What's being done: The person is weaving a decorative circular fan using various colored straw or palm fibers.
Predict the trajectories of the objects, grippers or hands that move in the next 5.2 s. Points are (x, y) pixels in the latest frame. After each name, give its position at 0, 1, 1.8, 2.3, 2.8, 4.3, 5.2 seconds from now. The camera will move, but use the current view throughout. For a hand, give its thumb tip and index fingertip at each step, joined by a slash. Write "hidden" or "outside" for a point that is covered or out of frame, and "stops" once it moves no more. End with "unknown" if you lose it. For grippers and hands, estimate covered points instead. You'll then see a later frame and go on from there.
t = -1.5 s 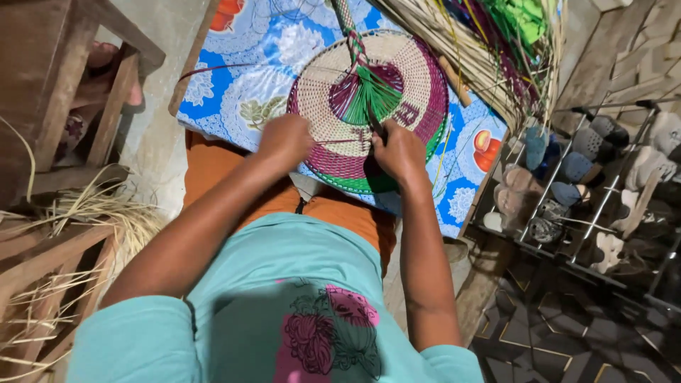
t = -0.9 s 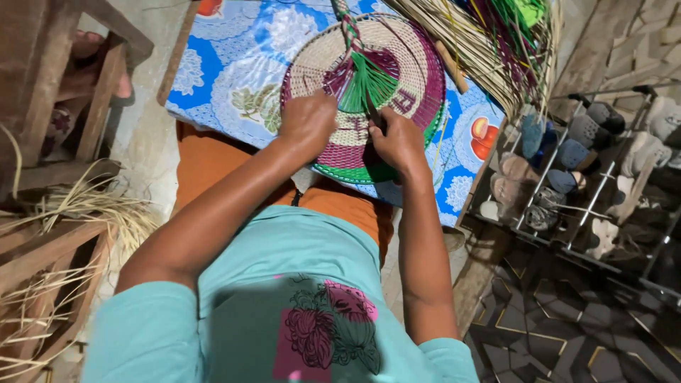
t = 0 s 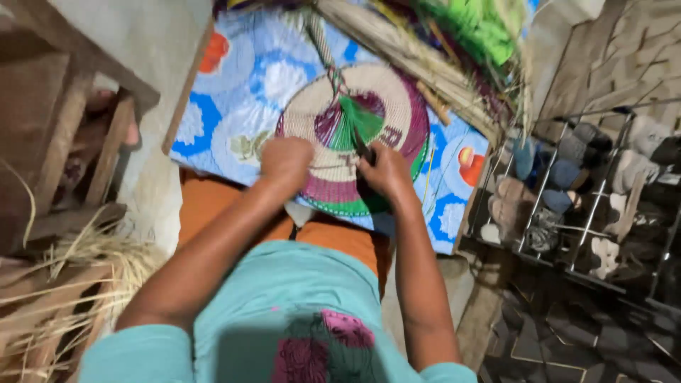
small dark-bladed knife: (364, 151) (366, 148) (372, 149) (374, 149) (374, 148) (360, 175) (354, 171)
long thin purple fiber strand: (325, 167) (308, 73) (250, 92) (182, 79) (199, 69) (183, 65) (185, 62)
left hand: (303, 163)/(297, 160) (339, 161)/(330, 161) (339, 166)/(327, 164) (294, 158)/(286, 159) (321, 162)/(315, 160) (318, 163)/(314, 158) (337, 163)/(333, 163)
right hand: (359, 162)/(368, 160) (358, 160)/(366, 163) (363, 160)/(370, 161) (366, 159)/(370, 158) (366, 158)/(370, 158) (366, 179)/(353, 169) (360, 180)/(355, 178)

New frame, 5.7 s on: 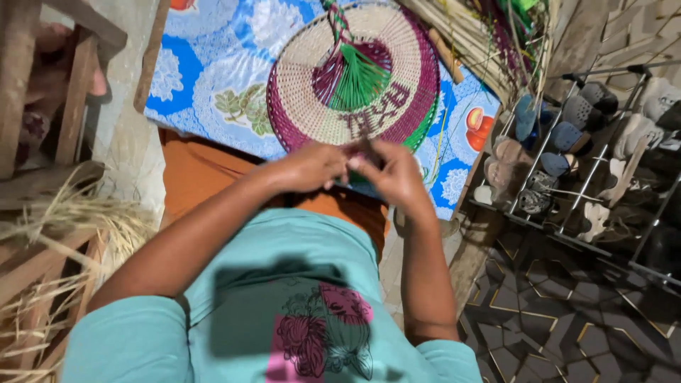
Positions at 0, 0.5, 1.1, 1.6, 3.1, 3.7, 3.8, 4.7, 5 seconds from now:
small dark-bladed knife: (370, 152) (404, 119) (397, 117) (408, 119) (399, 113) (367, 115) (366, 119) stops
long thin purple fiber strand: (223, 160) (212, 78) (207, 67) (214, 81) (340, 83) (320, 63) (213, 51) (224, 32) (268, 134)
left hand: (340, 167)/(343, 185) (327, 127)/(332, 127) (329, 129)/(339, 128) (330, 133)/(346, 126) (329, 139)/(335, 136) (324, 140)/(322, 124) (323, 139)/(317, 127) (314, 131)/(309, 134) (207, 143)/(203, 147)
right hand: (344, 160)/(353, 152) (385, 129)/(402, 138) (381, 127)/(393, 139) (388, 128)/(403, 136) (379, 131)/(389, 133) (358, 133)/(369, 124) (363, 133)/(367, 121) (360, 139)/(367, 122) (360, 139)/(367, 122)

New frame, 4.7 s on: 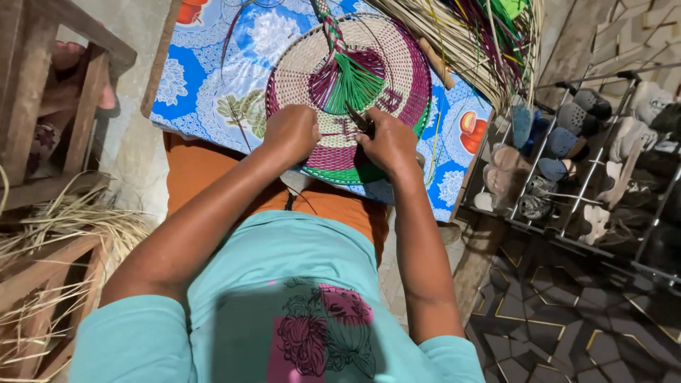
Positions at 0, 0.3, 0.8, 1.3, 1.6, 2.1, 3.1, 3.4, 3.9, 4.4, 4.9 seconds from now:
small dark-bladed knife: (361, 122) (361, 123) (361, 120) (366, 124) (358, 124) (363, 120) (367, 119) (368, 118) (368, 118) (369, 118) (380, 120)
long thin purple fiber strand: (229, 43) (270, 139) (325, 100) (316, 136) (307, 136) (289, 74) (216, 51) (297, 55) (127, 26) (193, 26) (170, 32)
left hand: (314, 135)/(310, 138) (212, 147)/(208, 151) (322, 136)/(314, 125) (277, 145)/(271, 140) (277, 127)/(268, 130) (305, 138)/(300, 140) (259, 135)/(252, 138) (329, 141)/(311, 136) (251, 137)/(240, 137) (326, 137)/(316, 133) (301, 131)/(295, 132)
right hand: (358, 141)/(365, 125) (358, 141)/(365, 125) (357, 134)/(369, 128) (362, 134)/(370, 132) (346, 137)/(368, 135) (361, 133)/(369, 132) (365, 132)/(369, 134) (363, 132)/(368, 133) (365, 133)/(370, 134) (366, 131)/(372, 134) (377, 128)/(377, 129)

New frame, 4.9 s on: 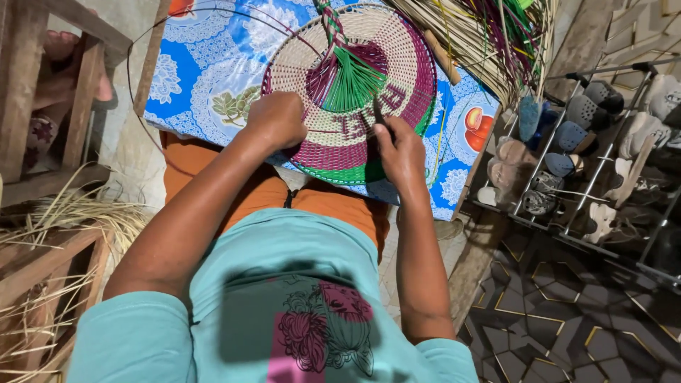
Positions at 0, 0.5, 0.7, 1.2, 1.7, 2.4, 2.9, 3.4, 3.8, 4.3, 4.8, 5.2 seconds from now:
small dark-bladed knife: (380, 118) (387, 128) (380, 138) (350, 150) (347, 149) (345, 151) (358, 156) (388, 119) (386, 117) (396, 115) (389, 118) (365, 116)
long thin purple fiber strand: (160, 23) (160, 24) (160, 25) (158, 27) (148, 28) (144, 49) (137, 81) (203, 31) (203, 30) (210, 42) (179, 52) (184, 89)
left hand: (299, 128)/(293, 128) (297, 131)/(294, 130) (297, 130)/(295, 130) (298, 132)/(296, 130) (308, 138)/(304, 129) (331, 154)/(326, 155) (355, 180)/(335, 201) (320, 136)/(332, 132) (322, 138)/(333, 136) (320, 140)/(332, 137) (321, 140)/(325, 138) (319, 126)/(319, 129)
right hand: (376, 126)/(377, 127) (391, 144)/(385, 122) (388, 150)/(378, 124) (363, 162)/(347, 148) (359, 159)/(345, 147) (354, 153)/(342, 150) (341, 169)/(356, 173) (379, 134)/(389, 137) (382, 134)/(391, 138) (378, 133)/(389, 138) (373, 137)/(383, 142) (349, 136)/(363, 134)

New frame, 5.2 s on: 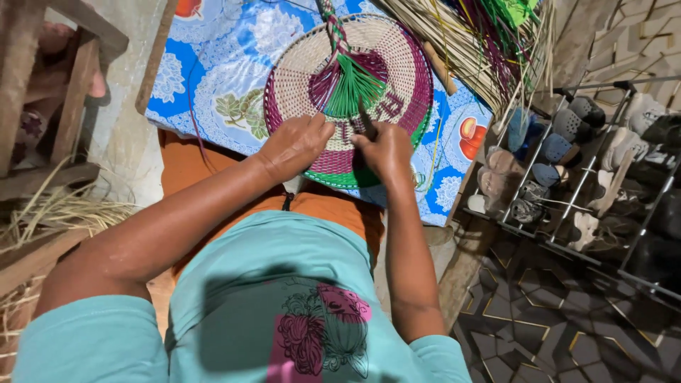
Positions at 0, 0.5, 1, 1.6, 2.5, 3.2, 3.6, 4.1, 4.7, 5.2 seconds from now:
long thin purple fiber strand: (191, 90) (188, 80) (214, 43) (255, 144) (293, 142) (302, 76) (263, 141) (330, 90) (175, 27) (145, 13)
left hand: (323, 131)/(323, 134) (320, 144)/(314, 141) (318, 142)/(314, 146) (125, 127)/(130, 137) (237, 154)/(236, 152) (332, 140)/(326, 141) (215, 141)/(208, 143) (339, 140)/(331, 139) (314, 146)/(300, 144) (305, 140)/(298, 136)
right hand: (351, 141)/(365, 140) (358, 138)/(365, 134) (352, 143)/(364, 136) (348, 141)/(364, 137) (357, 146)/(370, 137) (362, 140)/(370, 137) stops

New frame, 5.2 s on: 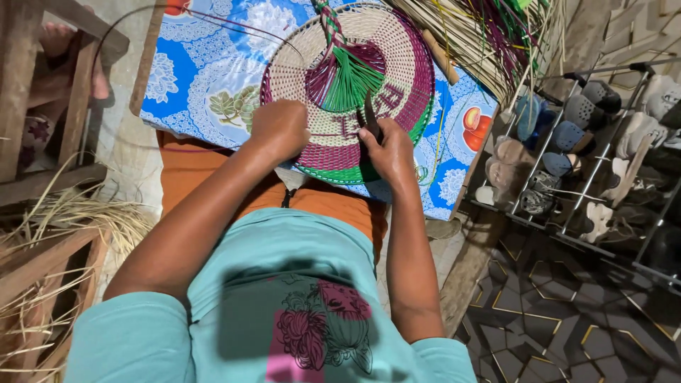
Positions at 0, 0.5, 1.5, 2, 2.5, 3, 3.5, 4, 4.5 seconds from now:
small dark-bladed knife: (371, 118) (388, 121) (350, 153) (348, 154) (349, 155) (357, 152) (391, 123) (399, 115) (392, 116)
long thin purple fiber strand: (133, 13) (112, 17) (100, 23) (128, 30) (132, 33) (251, 46) (216, 53) (225, 62) (230, 29)
left hand: (302, 137)/(294, 132) (290, 136)/(283, 130) (295, 141)/(290, 129) (324, 140)/(322, 136) (337, 149)/(333, 148) (351, 175)/(335, 197) (324, 145)/(334, 141) (323, 146)/(331, 142) (323, 147)/(328, 143)
right hand: (361, 134)/(371, 133) (384, 132)/(375, 134) (364, 167)/(350, 155) (360, 163)/(348, 152) (358, 158)/(352, 163) (345, 167)/(355, 176) (374, 142)/(389, 149) (385, 136)/(394, 140) (373, 136)/(382, 139)

